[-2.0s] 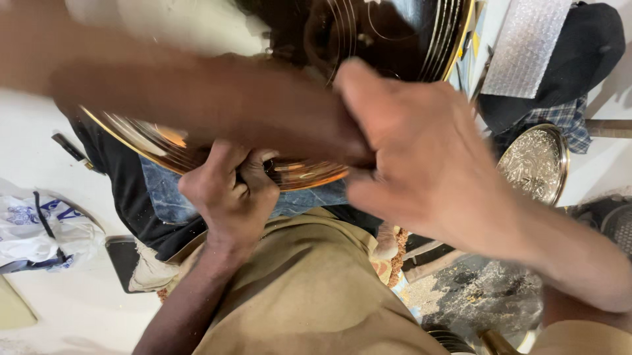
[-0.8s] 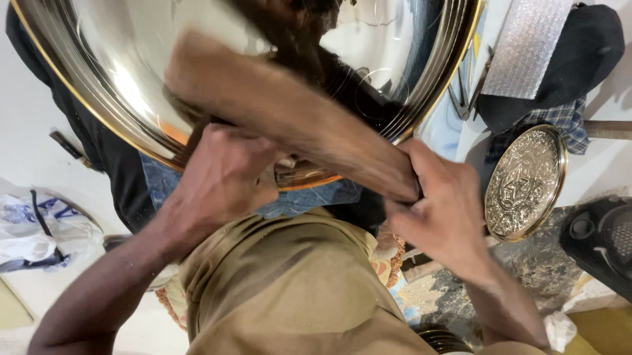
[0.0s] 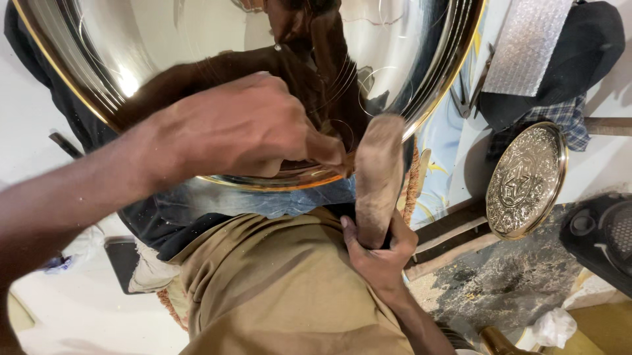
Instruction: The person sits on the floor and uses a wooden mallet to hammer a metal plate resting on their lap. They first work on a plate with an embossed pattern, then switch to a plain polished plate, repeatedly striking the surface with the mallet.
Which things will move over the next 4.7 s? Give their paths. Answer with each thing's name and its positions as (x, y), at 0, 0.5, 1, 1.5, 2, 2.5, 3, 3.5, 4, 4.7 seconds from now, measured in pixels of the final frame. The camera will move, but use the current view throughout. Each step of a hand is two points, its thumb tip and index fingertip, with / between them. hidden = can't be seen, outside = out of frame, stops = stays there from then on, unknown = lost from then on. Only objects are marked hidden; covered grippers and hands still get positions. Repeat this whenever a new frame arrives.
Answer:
wooden mallet stick: (377, 182) (363, 185) (382, 112) (227, 83) (238, 112) (190, 107) (179, 62) (374, 65) (483, 124) (285, 53)
small metal chisel: hidden hidden (323, 151) (265, 151) (265, 155) (264, 155) (268, 144) (268, 126) (318, 142) (271, 125)
left hand: (294, 139)/(344, 145) (291, 147)/(339, 153) (273, 139)/(311, 138) (251, 158)/(260, 131) (248, 139)/(250, 124) (250, 150)/(251, 137) (257, 164)/(262, 130) (247, 149)/(266, 111) (251, 124)/(316, 123) (244, 156)/(257, 129)
right hand: (350, 222)/(366, 214) (369, 212)/(380, 211) (385, 200)/(403, 179) (407, 169)/(416, 137) (396, 153)/(399, 115) (384, 156)/(388, 118) (373, 154)/(376, 104) (354, 169)/(367, 143) (372, 202)/(390, 190) (382, 169)/(389, 131)

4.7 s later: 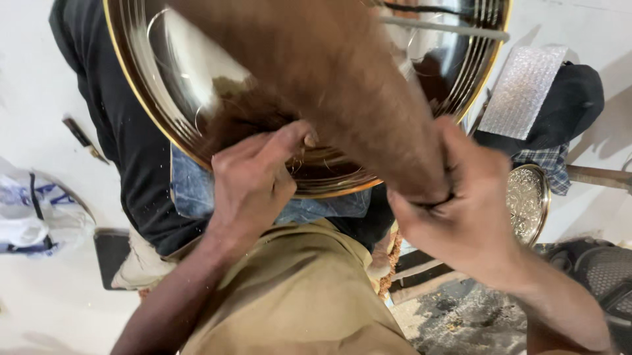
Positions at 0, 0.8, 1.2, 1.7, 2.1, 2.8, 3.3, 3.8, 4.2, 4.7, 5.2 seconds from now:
wooden mallet stick: (331, 84) (227, 97) (240, 67) (243, 98) (367, 104) (275, 99) (276, 79) (345, 66) (252, 123) (227, 112) (337, 65)
small metal chisel: (304, 142) (283, 158) (281, 144) (301, 142) (316, 141) (292, 139) (274, 138) (284, 137) (274, 135) (261, 134) (248, 132)
left hand: (274, 166)/(292, 144) (270, 165)/(277, 142) (266, 161)/(279, 135) (280, 172)/(291, 141) (272, 163)/(307, 128) (282, 170)/(304, 134) (272, 152)/(277, 130) (272, 146)/(285, 128) (276, 156)/(287, 142) (277, 165)/(285, 146) (253, 139)/(247, 125)
right hand: (401, 191)/(412, 160) (408, 175)/(414, 142) (393, 169)/(408, 134) (390, 184)/(400, 144) (380, 197)/(394, 175) (384, 175)/(398, 141) (387, 179)/(393, 149) (373, 154)/(401, 133) (369, 161)/(373, 106) (382, 165)/(390, 124) (397, 169)/(412, 140)

